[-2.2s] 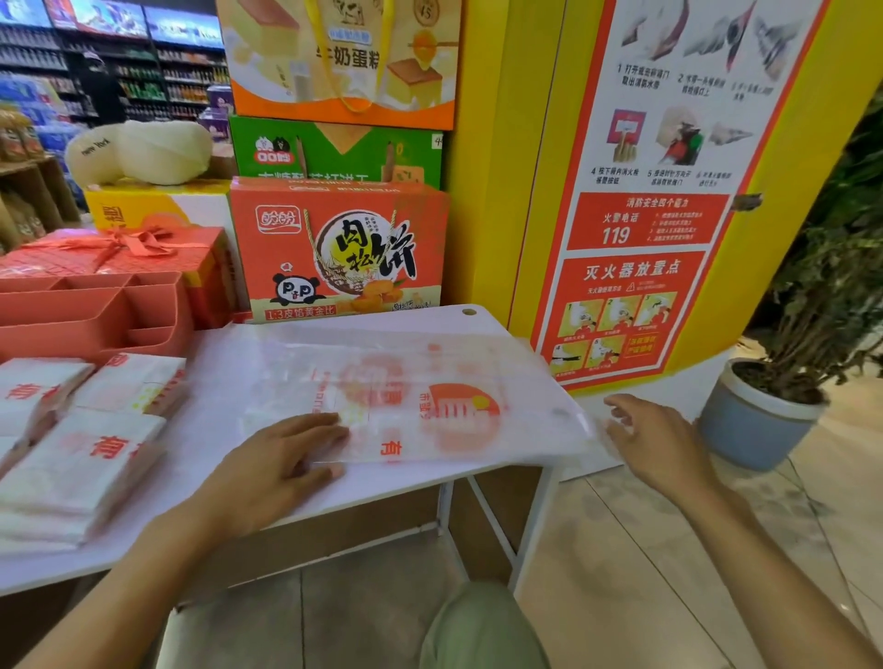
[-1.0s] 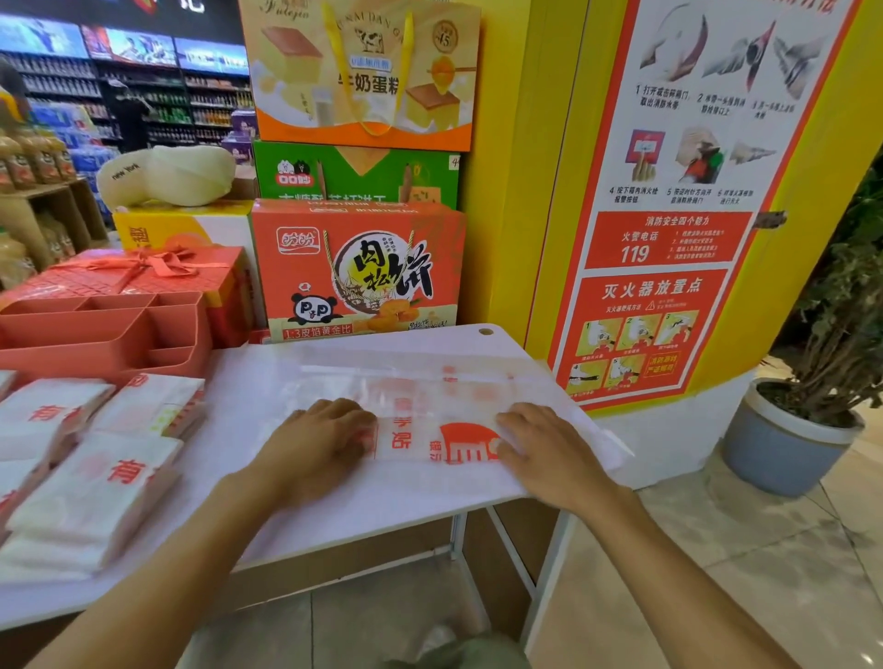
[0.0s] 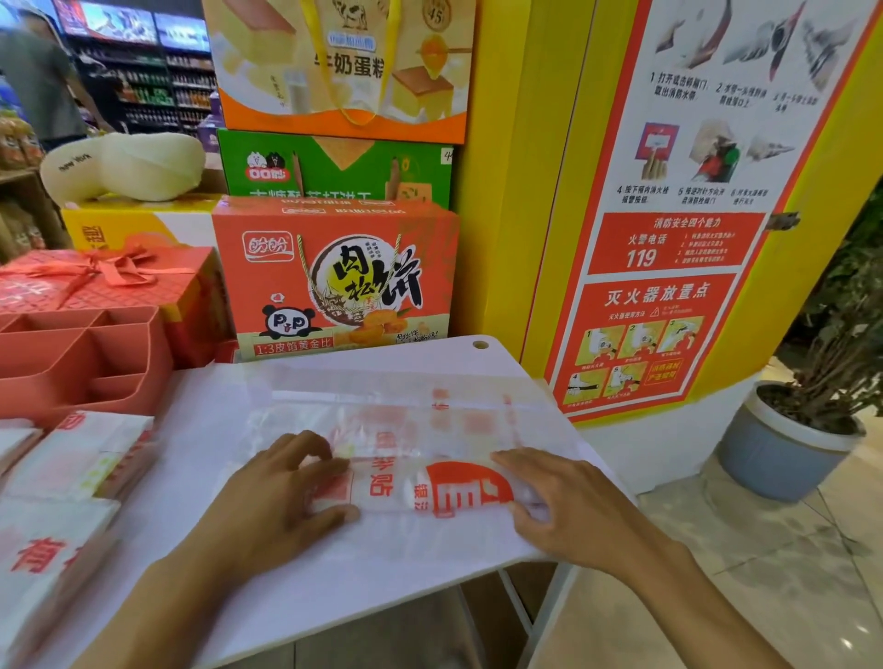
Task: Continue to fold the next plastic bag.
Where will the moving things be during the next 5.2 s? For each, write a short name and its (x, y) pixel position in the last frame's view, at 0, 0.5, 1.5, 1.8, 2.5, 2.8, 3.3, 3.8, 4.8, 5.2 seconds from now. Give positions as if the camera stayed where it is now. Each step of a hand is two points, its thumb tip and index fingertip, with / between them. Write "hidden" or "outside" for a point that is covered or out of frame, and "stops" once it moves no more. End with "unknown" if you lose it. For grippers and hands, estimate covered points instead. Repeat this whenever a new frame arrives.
translucent plastic bag with red print: (414, 466) (404, 463) (407, 448) (407, 448) (413, 449) (412, 446) (418, 451) (399, 458) (389, 459) (369, 360)
left hand: (353, 506)/(343, 468) (333, 499)/(333, 474) (330, 448)/(335, 433) (358, 460)/(347, 429) (345, 458)/(357, 422) (342, 448)/(355, 423) (338, 460)/(347, 427) (324, 466)/(336, 431) (327, 485)/(350, 450) (309, 322)/(335, 287)
right hand: (506, 505)/(493, 454) (489, 506)/(483, 443) (503, 454)/(478, 422) (461, 448)/(465, 420) (495, 472)/(470, 417) (506, 457)/(482, 416) (623, 427)/(597, 413) (503, 451)/(478, 419) (512, 457)/(478, 432) (463, 464)/(455, 431)

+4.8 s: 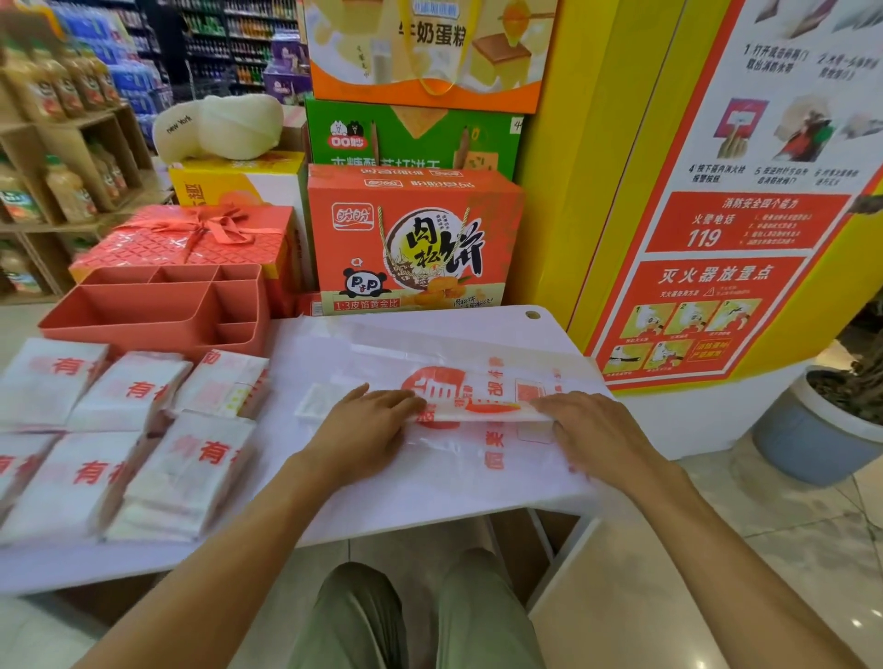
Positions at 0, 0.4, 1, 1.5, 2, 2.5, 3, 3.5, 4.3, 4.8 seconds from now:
translucent plastic bag with red print: (455, 411) (450, 332) (459, 429) (459, 430) (457, 413) (452, 406) (456, 402) (456, 404) (452, 406) (451, 410)
left hand: (406, 426)/(423, 400) (398, 293)/(420, 264) (432, 392)/(455, 377) (404, 492)/(436, 447) (437, 487)/(438, 470) (426, 446)/(417, 472) (434, 442)/(432, 412) (424, 446)/(439, 415) (429, 412)/(437, 388) (431, 429)/(422, 387)
right hand: (560, 420)/(532, 396) (526, 422)/(521, 396) (472, 542)/(450, 476) (485, 532)/(468, 473) (467, 481)/(480, 446) (473, 445)/(482, 428) (465, 439)/(481, 396) (484, 432)/(478, 410) (477, 437)/(476, 444) (475, 437)/(485, 451)

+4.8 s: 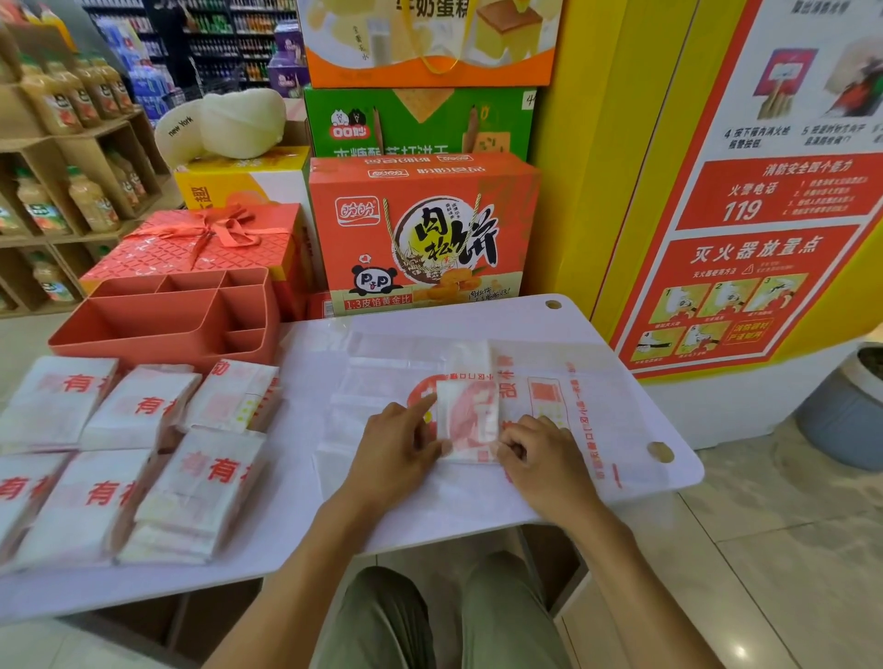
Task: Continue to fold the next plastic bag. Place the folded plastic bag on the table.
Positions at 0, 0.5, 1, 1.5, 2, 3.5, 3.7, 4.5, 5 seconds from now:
translucent plastic bag with red print: (468, 414) (471, 425) (481, 417) (477, 421) (472, 431) (370, 453) (345, 447) outside outside
left hand: (447, 435)/(436, 390) (439, 431)/(452, 407) (444, 433)/(452, 412) (450, 444)/(449, 398) (449, 442)/(455, 392) (365, 496)/(372, 442) (341, 487)/(346, 432) (2, 505)/outside (23, 514)/(3, 466)
right hand: (495, 442)/(506, 456) (495, 439)/(490, 401) (500, 457)/(497, 404) (495, 435)/(502, 429) (489, 441)/(493, 392) (401, 452)/(405, 399) (367, 455)/(374, 397) (277, 488)/(299, 425) (278, 488)/(299, 423)

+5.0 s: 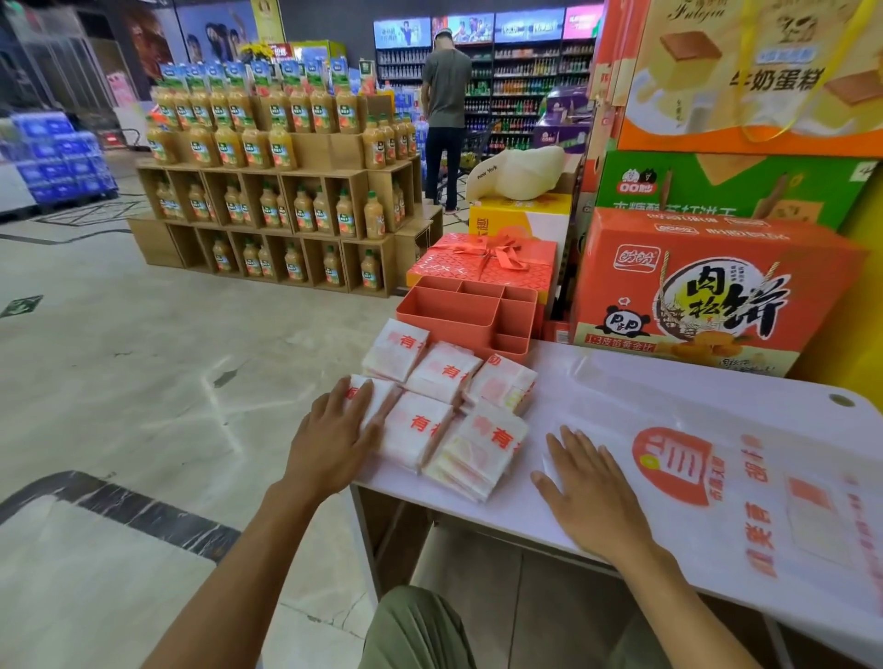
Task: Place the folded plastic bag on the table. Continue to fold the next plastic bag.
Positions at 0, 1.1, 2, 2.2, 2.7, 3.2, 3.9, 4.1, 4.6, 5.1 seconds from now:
translucent plastic bag with red print: (368, 397) (421, 401) stops
translucent plastic bag with red print: (724, 483) (724, 483) (715, 496) (725, 492) (727, 490) (737, 492) (729, 485) (727, 490) (734, 490) (742, 509)
left hand: (381, 416)/(369, 382) (675, 527)/(665, 468) (622, 476)/(627, 475) (587, 447)/(616, 449) (616, 429)/(603, 442) (763, 564)/(765, 521) (676, 511)/(674, 473) (674, 515)/(676, 473) (647, 497)/(641, 474) (647, 461)/(643, 463)
right hand: (538, 471)/(552, 426) (809, 581)/(814, 525) outside outside outside outside outside outside/(882, 553) outside outside

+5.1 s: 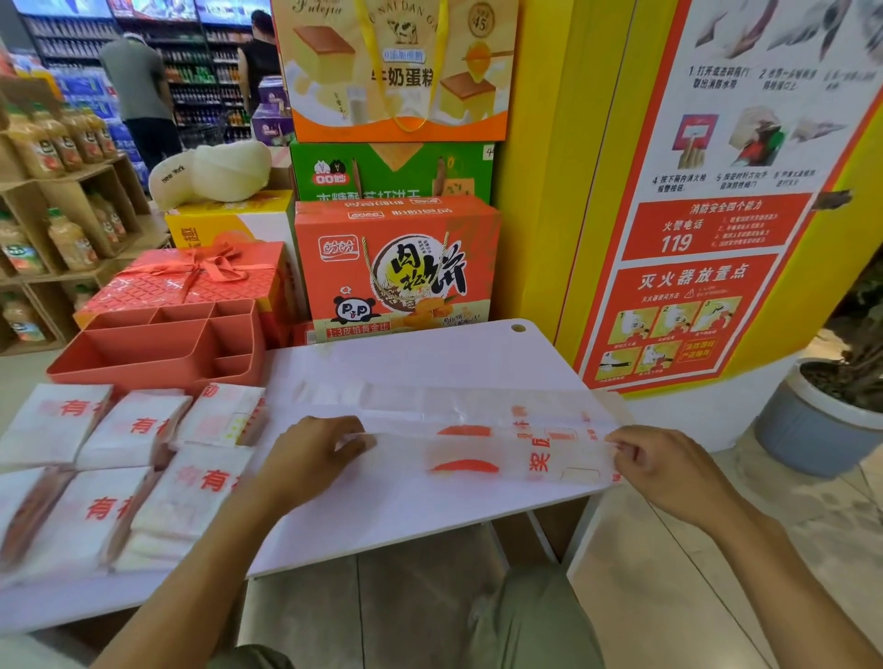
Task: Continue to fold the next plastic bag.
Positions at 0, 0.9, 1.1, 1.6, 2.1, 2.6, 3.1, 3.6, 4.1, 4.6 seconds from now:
translucent plastic bag with red print: (476, 437) (469, 435) (469, 442) (468, 446) (467, 423) (472, 431) (486, 434) (475, 435) (483, 437) (503, 434)
left hand: (369, 440)/(367, 443) (418, 458)/(415, 416) (423, 478)/(420, 427) (429, 492)/(423, 443) (382, 411)/(389, 392) (446, 440)/(448, 409) (374, 445)/(378, 417) (354, 437)/(369, 427) (398, 430)/(415, 416) (422, 448)/(424, 433)
right hand: (616, 456)/(603, 450) (540, 454)/(540, 415) (546, 472)/(551, 426) (587, 465)/(572, 448) (591, 426)/(581, 381) (502, 435)/(504, 404) (526, 440)/(526, 405) (485, 447)/(489, 415) stops

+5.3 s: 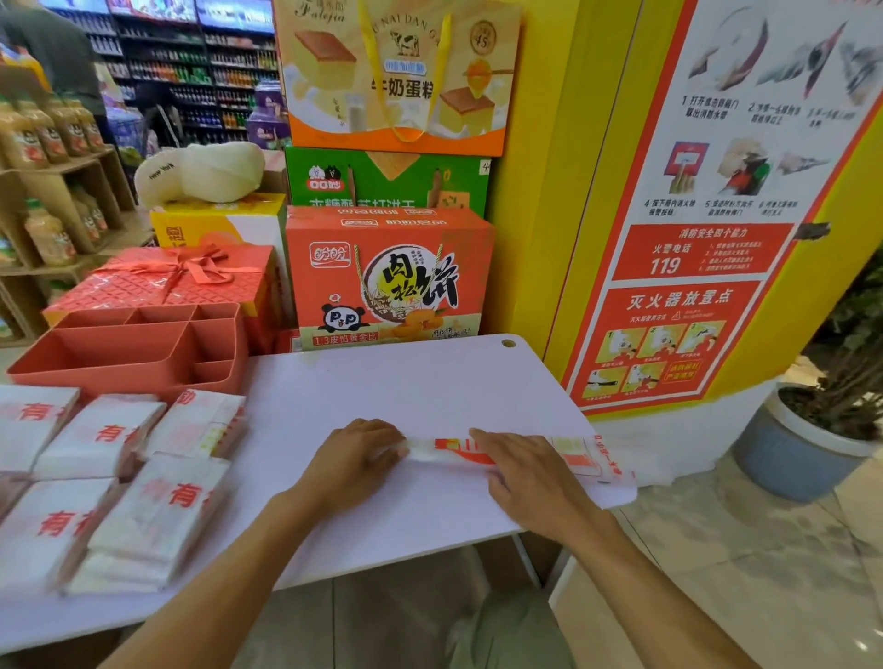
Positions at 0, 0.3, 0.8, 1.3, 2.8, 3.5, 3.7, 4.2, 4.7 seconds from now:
translucent plastic bag with red print: (490, 452) (484, 447) (429, 337) (392, 422) (401, 421) (390, 426) (388, 426) (383, 437) (382, 443)
left hand: (408, 449)/(406, 443) (376, 472)/(402, 445) (356, 387)/(370, 366) (344, 523)/(383, 498) (371, 475)/(372, 485) (364, 483)/(372, 440) (361, 478)/(375, 452) (356, 490)/(371, 450) (373, 475)/(382, 468)
right hand: (486, 471)/(476, 426) (495, 441)/(485, 425) (474, 321)/(479, 307) (418, 414)/(393, 402) (421, 474)/(421, 482) (408, 476)/(419, 429) (404, 478)/(414, 433) (387, 506)/(407, 456) (407, 498)/(409, 466)

